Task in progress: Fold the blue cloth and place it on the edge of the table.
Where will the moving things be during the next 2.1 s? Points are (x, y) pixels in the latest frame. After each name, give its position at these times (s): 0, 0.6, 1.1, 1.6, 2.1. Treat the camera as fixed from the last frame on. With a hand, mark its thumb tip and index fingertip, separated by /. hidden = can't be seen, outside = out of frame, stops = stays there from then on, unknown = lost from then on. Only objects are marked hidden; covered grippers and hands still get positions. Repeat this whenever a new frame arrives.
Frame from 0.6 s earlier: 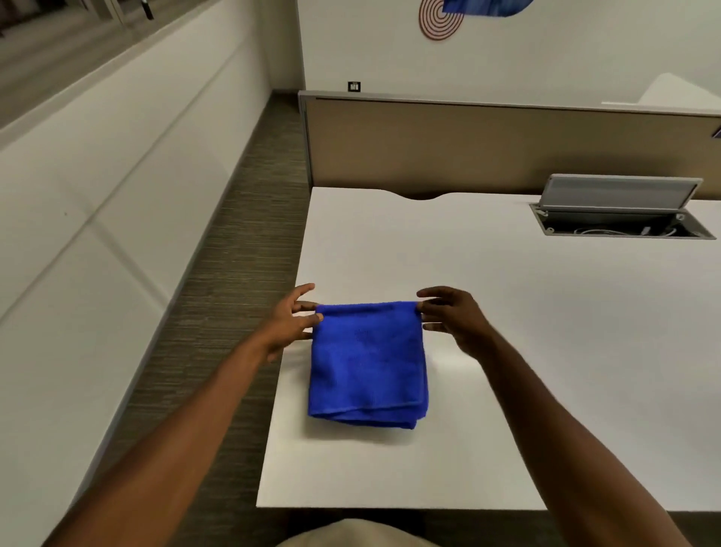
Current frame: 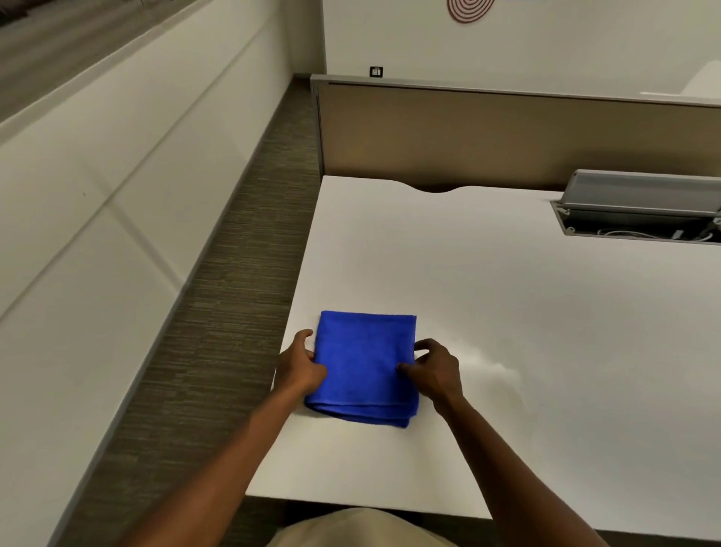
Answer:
folded blue cloth: (364, 367) (362, 373) (360, 337) (348, 217) (355, 187)
left hand: (320, 366)/(308, 333) (334, 354)/(316, 335) (327, 322)/(328, 292) (316, 210)/(319, 182) (321, 184)/(329, 166)
right hand: (399, 367)/(413, 350) (401, 369)/(405, 352) (393, 331)/(408, 312) (373, 214)/(370, 201) (374, 180)/(374, 174)

